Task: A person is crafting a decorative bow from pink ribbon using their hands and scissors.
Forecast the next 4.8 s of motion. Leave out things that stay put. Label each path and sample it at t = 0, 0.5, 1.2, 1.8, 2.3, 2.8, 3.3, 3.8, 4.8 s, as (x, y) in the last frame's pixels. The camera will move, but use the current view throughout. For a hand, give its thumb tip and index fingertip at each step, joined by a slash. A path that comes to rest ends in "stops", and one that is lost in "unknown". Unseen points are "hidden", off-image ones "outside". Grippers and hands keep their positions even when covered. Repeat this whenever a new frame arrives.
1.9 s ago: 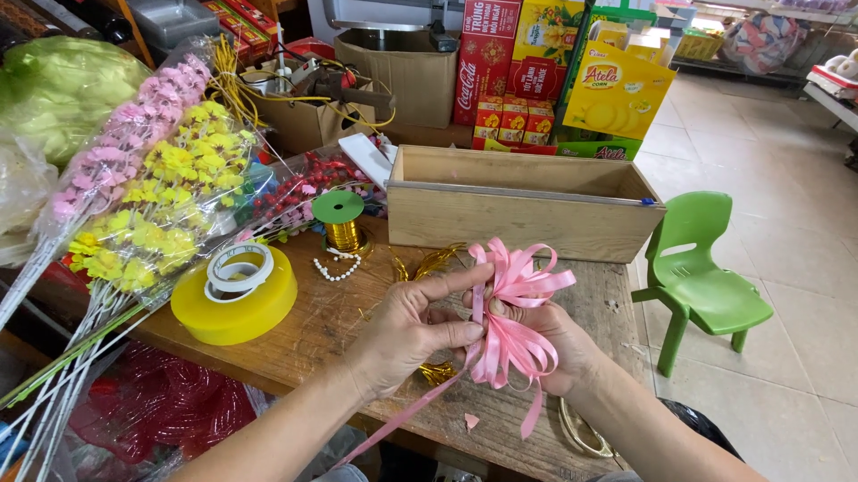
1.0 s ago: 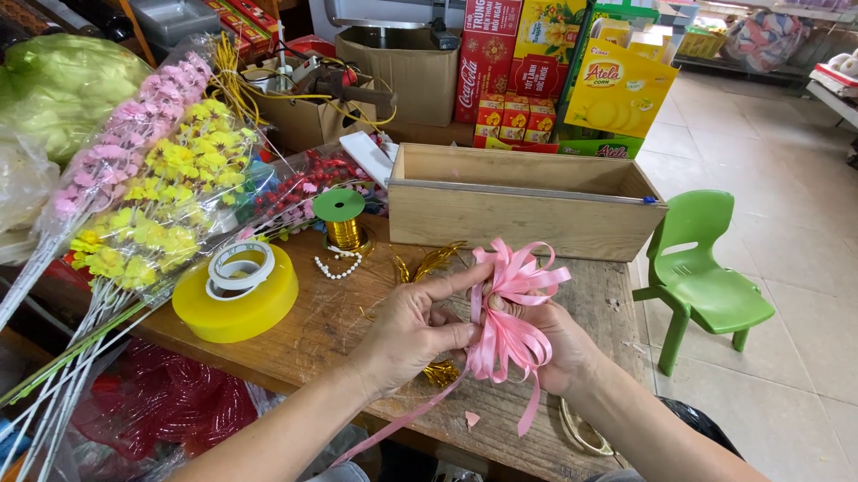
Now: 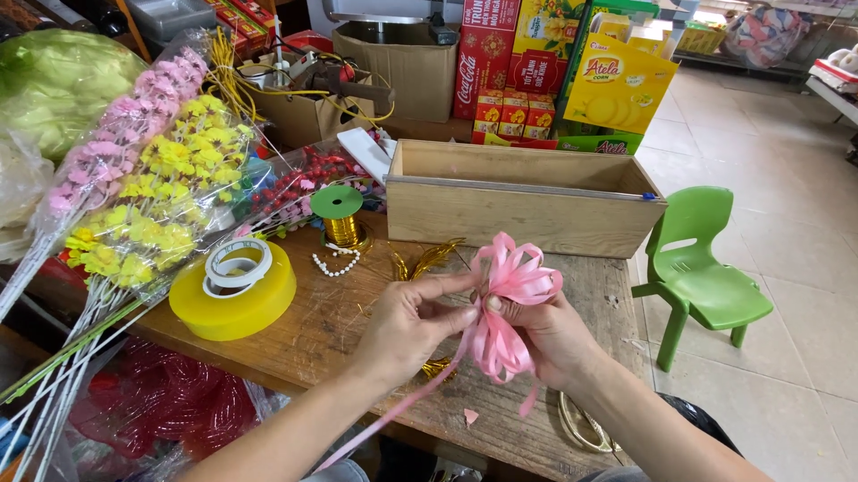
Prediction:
pink ribbon bow: (504, 308) (514, 308) (518, 314) (524, 311) (520, 311) (523, 311) (498, 298) (476, 315) (414, 298)
left hand: (479, 319)/(479, 272) (471, 321)/(474, 262) (472, 336)/(494, 280) (479, 330)/(500, 283) (473, 328)/(491, 282) (422, 302)/(426, 257) (450, 299)/(458, 293) (486, 326)/(471, 302) (407, 306)/(405, 295)
right hand: (487, 302)/(488, 277) (492, 305)/(487, 290) (497, 297)/(483, 274) (504, 311)/(513, 324) (498, 310)/(507, 328) (508, 303)/(516, 326) (492, 302)/(490, 284) (473, 314)/(470, 293) (421, 320)/(426, 309)

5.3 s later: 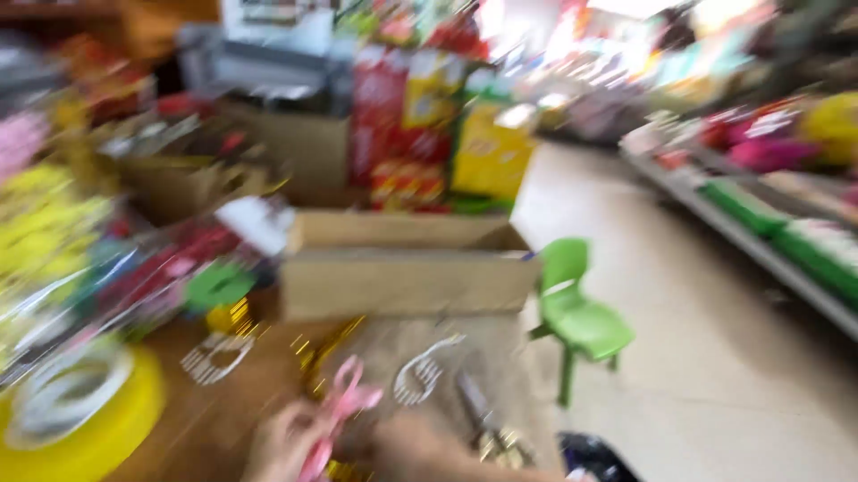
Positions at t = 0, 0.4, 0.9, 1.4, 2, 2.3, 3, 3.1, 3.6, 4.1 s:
pink ribbon bow: (341, 408) (330, 402) (312, 391) (278, 379) (326, 426) (324, 421) (318, 365) (323, 365) (316, 364) (329, 367)
single gold twist tie: hidden hidden hidden hidden hidden hidden (378, 398) (386, 396) (400, 377) (387, 371)
right hand: (335, 456)/(357, 459) (384, 418)/(402, 416) (437, 418)/(427, 409) (379, 480)/(368, 467) outside (387, 461)/(389, 459) (407, 404)/(406, 396) (416, 399)/(411, 391) (422, 383)/(422, 375) (410, 385)/(413, 379)

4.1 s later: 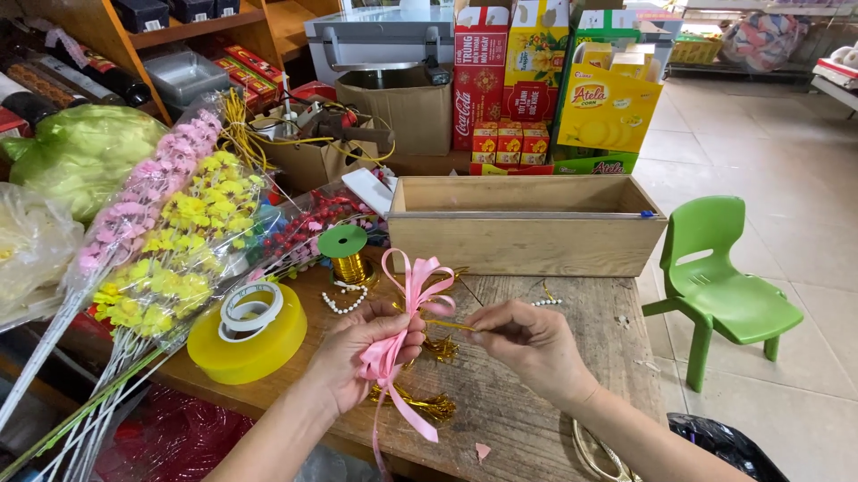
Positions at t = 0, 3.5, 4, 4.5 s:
pink ribbon bow: (404, 319) (463, 309) (449, 339) (459, 285)
right hand: (472, 340)/(474, 335) (463, 321)/(464, 343) (463, 350)/(460, 338) (487, 282)/(491, 287)

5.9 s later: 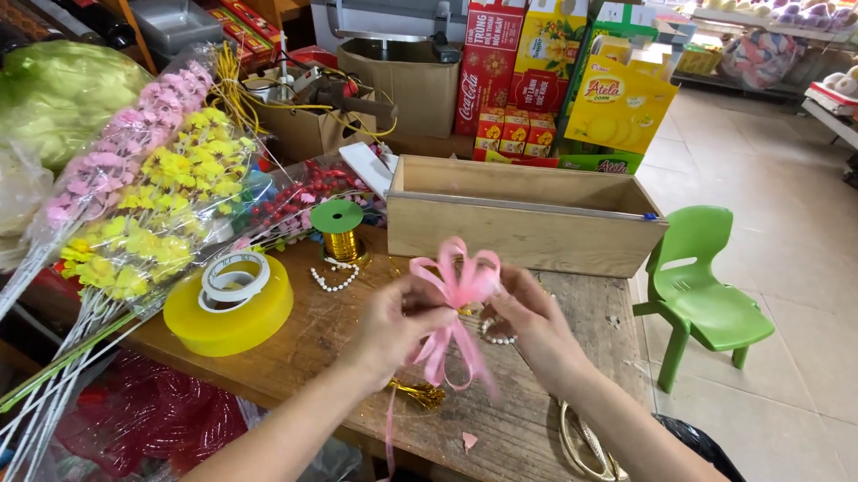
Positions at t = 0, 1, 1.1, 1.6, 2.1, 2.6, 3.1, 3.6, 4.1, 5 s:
pink ribbon bow: (456, 305) (474, 307) (493, 319) (451, 297) (461, 313) (473, 305) (469, 318) (470, 312) (477, 316) (479, 326)
single gold twist tie: (465, 311) (481, 322) (479, 318) (466, 299) (462, 311) (477, 304) (476, 317) (467, 312) (474, 315) (477, 325)
left hand: (452, 323)/(444, 309) (468, 320)/(453, 326) (456, 330)/(473, 318) (451, 326)/(440, 304) (461, 320)/(443, 304) (477, 312)/(452, 298) (467, 326)/(456, 304) (464, 319)/(449, 303) (468, 333)/(457, 310) (471, 322)/(461, 302)
right hand: (494, 292)/(480, 279) (483, 308)/(467, 303) (482, 312)/(488, 323) (476, 315)/(477, 289) (468, 314)/(462, 304) (501, 284)/(496, 288) (502, 290)/(480, 291) (516, 272)/(482, 294) (469, 315)/(464, 308) (481, 312)/(476, 304)

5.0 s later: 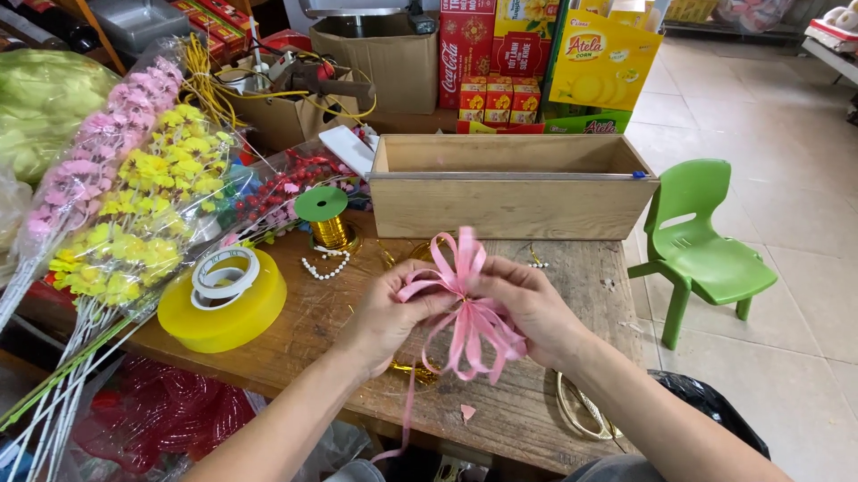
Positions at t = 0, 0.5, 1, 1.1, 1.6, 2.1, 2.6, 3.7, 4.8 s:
pink ribbon bow: (465, 301) (433, 342) (412, 381) (412, 385) (460, 328) (460, 314) (446, 310) (465, 312) (436, 304)
single gold twist tie: (464, 300) hidden hidden hidden hidden (459, 312) (442, 305) (466, 301) hidden
left hand: (457, 298)/(447, 278) (434, 300)/(432, 269) (412, 291)/(412, 267) (407, 307)/(414, 288) (458, 350)/(449, 282) (446, 308)/(444, 280) (433, 304)/(432, 288) (458, 306)/(452, 297) (439, 317)/(436, 306)
right hand: (466, 287)/(460, 279) (457, 287)/(451, 280) (444, 394)/(426, 349) (451, 399)/(427, 364) (476, 283)/(467, 276) (497, 264)/(489, 264) (480, 278)/(469, 262) (474, 278)/(470, 287) (450, 303)/(448, 299)

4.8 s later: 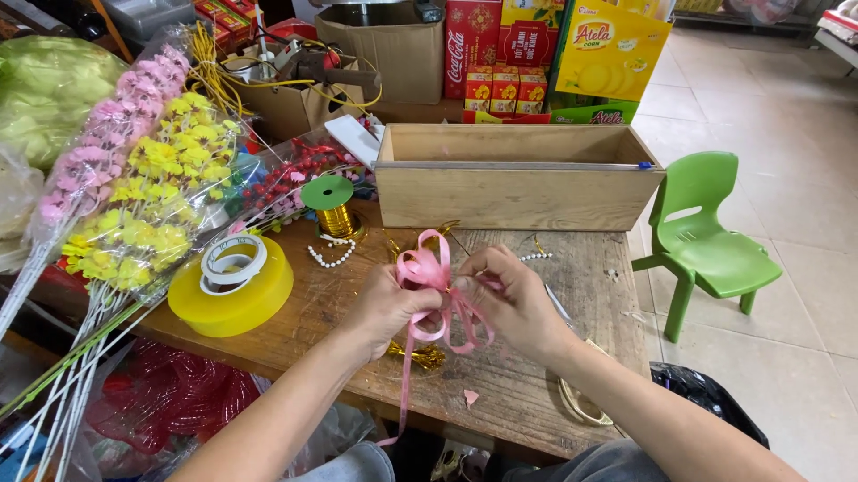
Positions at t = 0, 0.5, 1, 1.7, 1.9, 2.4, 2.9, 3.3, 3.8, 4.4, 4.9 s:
pink ribbon bow: (442, 289) (459, 289) (463, 285) (469, 292) (472, 280) (509, 263) (461, 316) (456, 320) (467, 296) (462, 268) (476, 271)
gold-handled scissors: (579, 364) (579, 364) (579, 364) (579, 364) (579, 364) (579, 364) (580, 365) (594, 353) (584, 322) (534, 383) (539, 385)
left hand: (444, 302)/(441, 292) (462, 301)/(453, 284) (467, 306)/(458, 279) (458, 298)/(456, 276) (452, 288)/(449, 267) (423, 332)/(422, 316) (424, 344)/(432, 331) (437, 336)/(451, 312) (470, 292)/(479, 234) (476, 307)/(478, 232) (481, 306)/(477, 228)
right hand: (456, 288)/(454, 284) (469, 271)/(467, 279) (456, 280)/(456, 275) (468, 281)/(476, 288) (480, 269)/(483, 277) (520, 245)/(516, 254) (575, 382)/(591, 372) (588, 350)/(585, 332) (562, 350)/(574, 317) (540, 393)/(511, 359) (536, 396)/(511, 358)

